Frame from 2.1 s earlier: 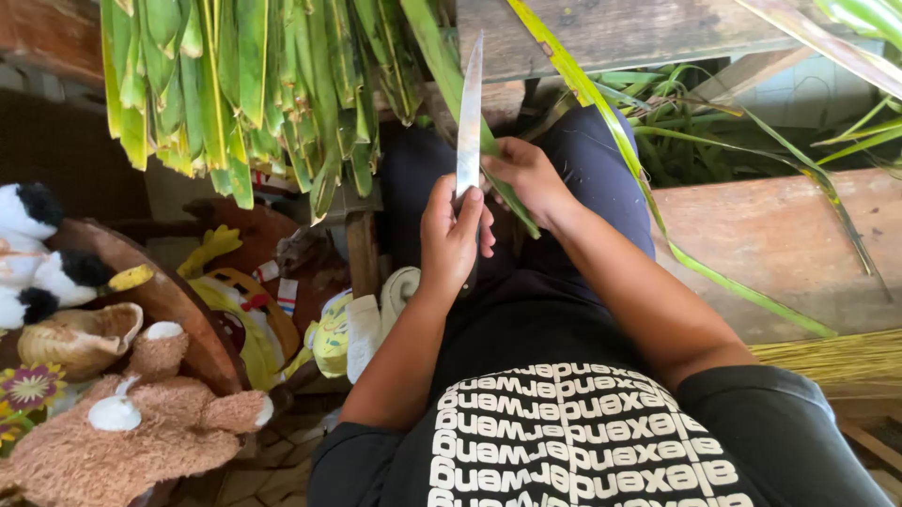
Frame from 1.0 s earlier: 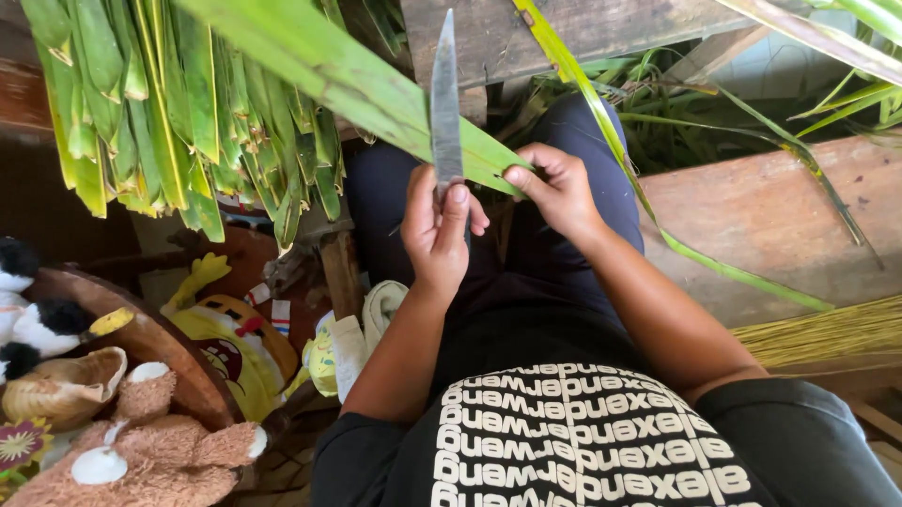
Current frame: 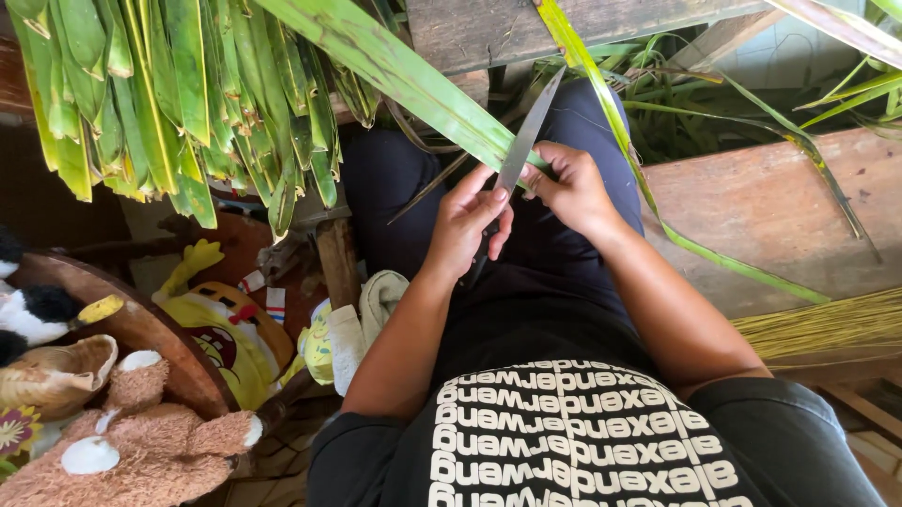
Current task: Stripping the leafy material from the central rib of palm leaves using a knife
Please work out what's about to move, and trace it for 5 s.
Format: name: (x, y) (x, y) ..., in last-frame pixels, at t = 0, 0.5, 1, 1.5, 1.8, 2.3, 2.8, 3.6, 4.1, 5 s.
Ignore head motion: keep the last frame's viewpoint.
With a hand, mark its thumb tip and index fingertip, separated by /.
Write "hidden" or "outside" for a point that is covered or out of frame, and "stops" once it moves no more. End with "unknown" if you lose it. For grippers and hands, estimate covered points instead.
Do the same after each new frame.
knife with black handle: (513, 166) (516, 163) (513, 164) (513, 164) (516, 164) (479, 136) (500, 142) (505, 140) (495, 141) (500, 146)
green palm leaf with central rib: (402, 77) (432, 77) (444, 76) (461, 75) (474, 84) (447, 86) (445, 84) (442, 79) (435, 96) (445, 104)
left hand: (502, 193)/(502, 151) (494, 199)/(497, 163) (493, 197)/(500, 164) (495, 194)/(502, 160) (503, 187)/(504, 154) (476, 152)/(466, 122) (500, 169)/(485, 136) (503, 170)/(488, 133) (496, 171)/(476, 137) (497, 170)/(475, 129)
right hand: (520, 166)/(521, 179) (523, 168)/(527, 183) (526, 155)/(524, 169) (526, 161)/(522, 168) (531, 162)/(529, 169) (544, 191)/(540, 195) (522, 170)/(515, 162) (537, 172)/(530, 166) (551, 179)/(539, 179) (536, 175)/(531, 174)

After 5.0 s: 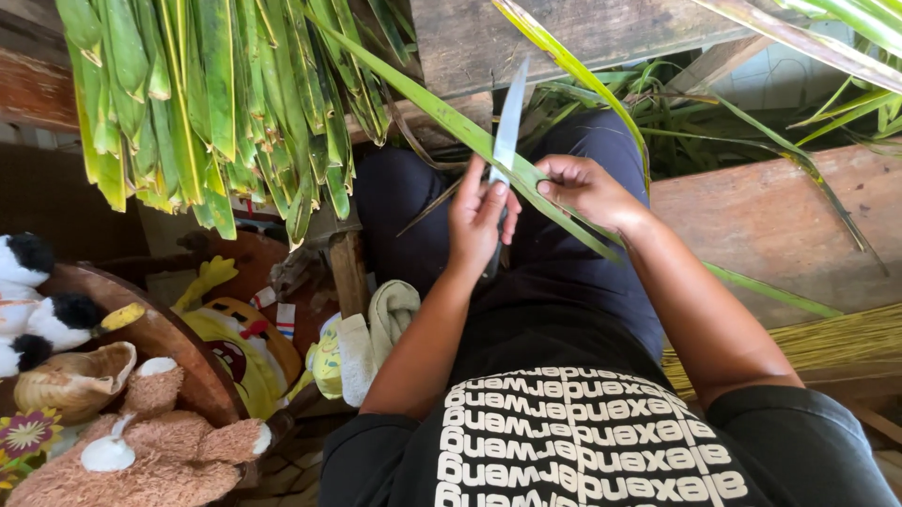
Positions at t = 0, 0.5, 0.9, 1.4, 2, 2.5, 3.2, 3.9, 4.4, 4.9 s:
knife with black handle: (503, 161) (515, 154) (514, 153) (494, 138) (501, 137) (495, 139) (489, 141) (516, 149) (475, 135) (493, 141)
green palm leaf with central rib: (451, 121) (456, 108) (459, 104) (451, 113) (460, 113) (453, 117) (432, 112) (446, 121) (432, 117) (442, 119)
left hand: (500, 184)/(479, 144) (510, 184)/(494, 147) (508, 178)/(493, 138) (492, 162)/(475, 124) (495, 161)/(482, 126) (492, 160)/(481, 128) (485, 160)/(478, 128) (510, 172)/(507, 141) (473, 159)/(463, 128) (492, 166)/(473, 134)
right hand: (538, 189)/(533, 188) (531, 174)/(524, 176) (527, 170)/(522, 170) (549, 179)/(542, 181) (537, 172)/(533, 176) (567, 182)/(550, 183) (546, 174)/(538, 177) (526, 158)/(522, 159) (559, 170)/(552, 172) (516, 160)/(506, 161)

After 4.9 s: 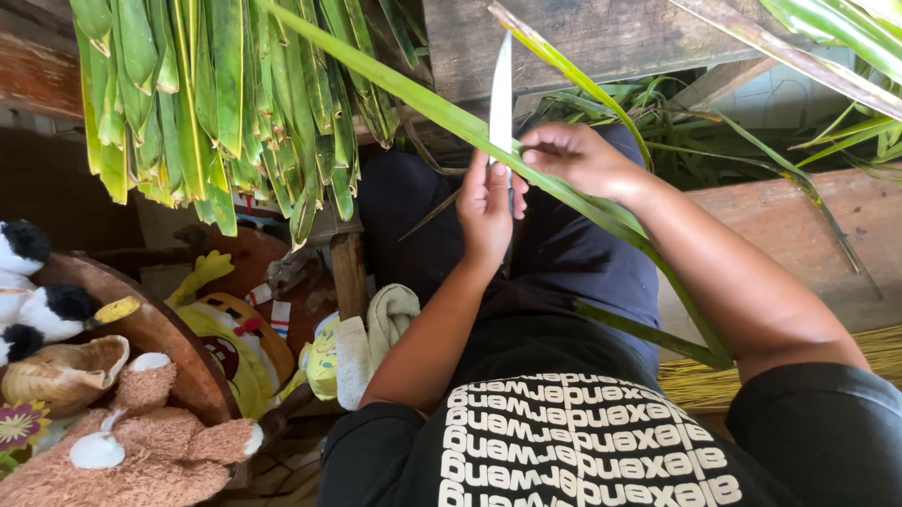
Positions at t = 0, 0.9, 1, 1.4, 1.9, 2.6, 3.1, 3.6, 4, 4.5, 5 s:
knife with black handle: (500, 142) (460, 136) (473, 137) (498, 145) (507, 150) (511, 156) (512, 159) (507, 155) (499, 141) (473, 125) (463, 143)
green palm leaf with central rib: (451, 118) (422, 124) (430, 125) (449, 116) (447, 117) (440, 128) (445, 131) (445, 111) (453, 102) (467, 107) (465, 99)
left hand: (499, 167)/(482, 134) (461, 161)/(444, 129) (473, 164)/(456, 132) (493, 169)/(484, 137) (498, 169)/(489, 126) (498, 179)/(497, 144) (495, 184)/(494, 153) (495, 180)/(488, 149) (493, 167)/(478, 134) (469, 148)/(453, 113) (470, 173)/(450, 131)
right hand: (523, 162)/(513, 162) (537, 159)/(529, 160) (526, 159)/(518, 157) (507, 150)/(500, 151) (506, 140)/(506, 146) (515, 148)/(507, 139) (514, 152)/(507, 146) (514, 150)/(502, 141) (494, 135)/(485, 134) (489, 142)/(483, 144) (487, 157)/(492, 145)

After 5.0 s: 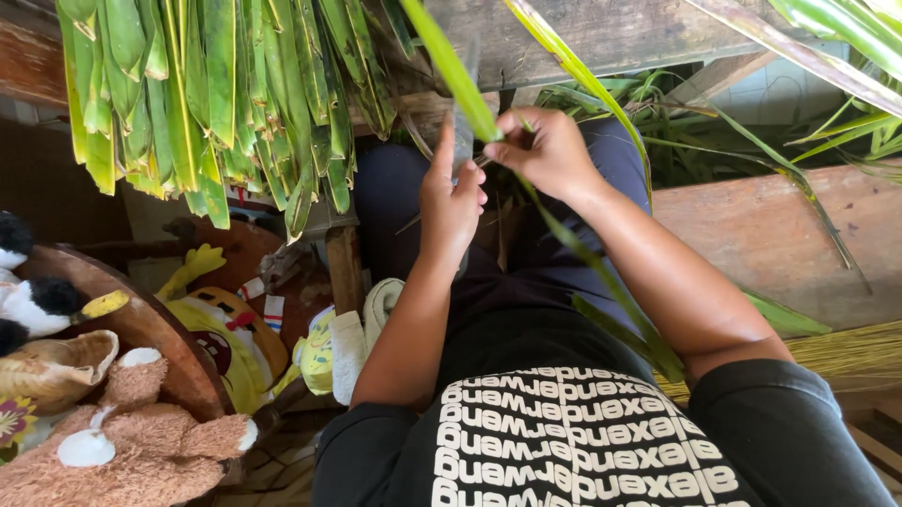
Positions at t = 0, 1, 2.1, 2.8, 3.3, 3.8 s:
knife with black handle: (462, 138) (447, 128) (444, 121) (511, 144) (554, 171) (541, 163)
green palm leaf with central rib: (465, 93) (515, 109) (501, 150) (472, 113) (478, 117) (494, 131)
left hand: (470, 169)/(449, 125) (468, 164)/(427, 125) (439, 134)/(423, 94) (505, 170)/(494, 124) (543, 191)/(534, 135) (537, 179)/(530, 131)
right hand: (487, 153)/(492, 140) (481, 127)/(476, 91) (572, 178)/(568, 182) (562, 170)/(570, 188) (562, 154)/(568, 175) (560, 155)/(560, 160)

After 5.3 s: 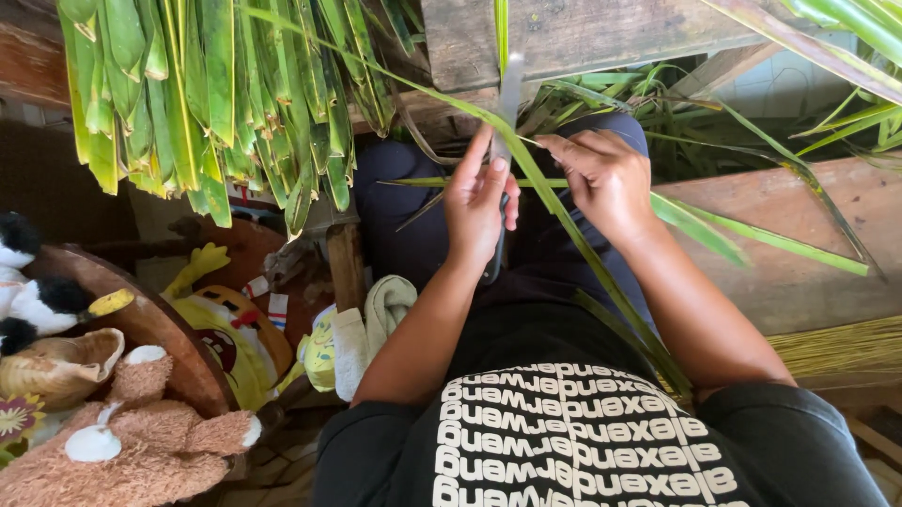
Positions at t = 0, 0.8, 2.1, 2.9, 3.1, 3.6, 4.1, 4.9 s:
knife with black handle: (502, 152) (499, 148) (507, 143) (430, 128) (440, 128) (445, 125) (506, 147) (488, 143)
green palm leaf with central rib: (486, 117) (513, 141) (514, 151) (525, 141) (527, 122) (509, 142) (483, 138) (503, 147)
left hand: (500, 163)/(484, 126) (497, 166)/(480, 131) (508, 167)/(489, 129) (433, 148)/(408, 115) (444, 150)/(407, 114) (445, 151)/(426, 110) (501, 169)/(491, 128) (486, 162)/(478, 117)
right hand: (561, 150)/(544, 140) (555, 150)/(542, 150) (519, 158)/(507, 152) (553, 151)/(539, 149) (554, 142)/(542, 139) (551, 166)/(544, 165) (538, 173)/(534, 174) (534, 185)/(542, 194)

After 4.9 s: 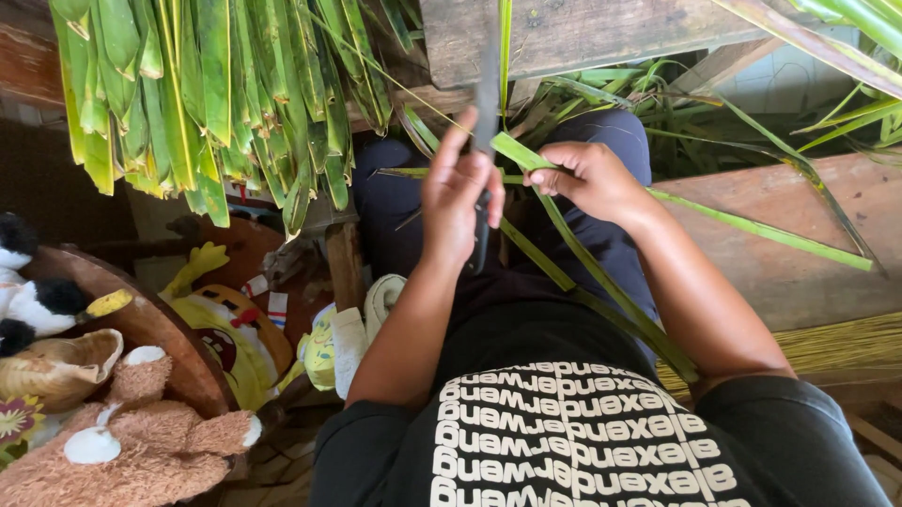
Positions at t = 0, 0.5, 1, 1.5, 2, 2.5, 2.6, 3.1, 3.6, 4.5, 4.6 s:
knife with black handle: (485, 138) (421, 126) (398, 149) (403, 137) (474, 131) (457, 131) (456, 132) (439, 133) (459, 142) (532, 188) (534, 186)
green palm leaf with central rib: (500, 142) (414, 132) (397, 157) (374, 139) (355, 173) (333, 180) (331, 184) (326, 208) (334, 152) (363, 89) (364, 87)
long yellow-green leaf strip: (665, 196) (665, 196) (665, 196) (622, 174) (660, 153) (658, 150) (656, 150) (670, 126) (700, 154) hidden hidden
folded green leaf strip: (585, 258) (585, 258) (563, 274) (527, 145) (578, 210) (541, 198) (532, 186) (546, 198) hidden hidden hidden
left hand: (483, 157)/(474, 112) (426, 155)/(430, 135) (401, 172)/(404, 159) (414, 168)/(399, 138) (472, 151)/(474, 142) (449, 153)/(454, 147) (449, 152)/(454, 146) (435, 152)/(433, 140) (452, 160)/(453, 157) (521, 207)/(519, 165) (524, 206)/(521, 163)
right hand: (532, 180)/(541, 190) (512, 207)/(538, 120) (507, 214)/(503, 187) (528, 130)/(504, 104) (524, 169)/(514, 94) (523, 220)/(527, 146) (533, 207)/(534, 153) (542, 114)/(525, 101) (523, 168)/(518, 127) (541, 185)/(537, 194) (542, 183)/(536, 195)

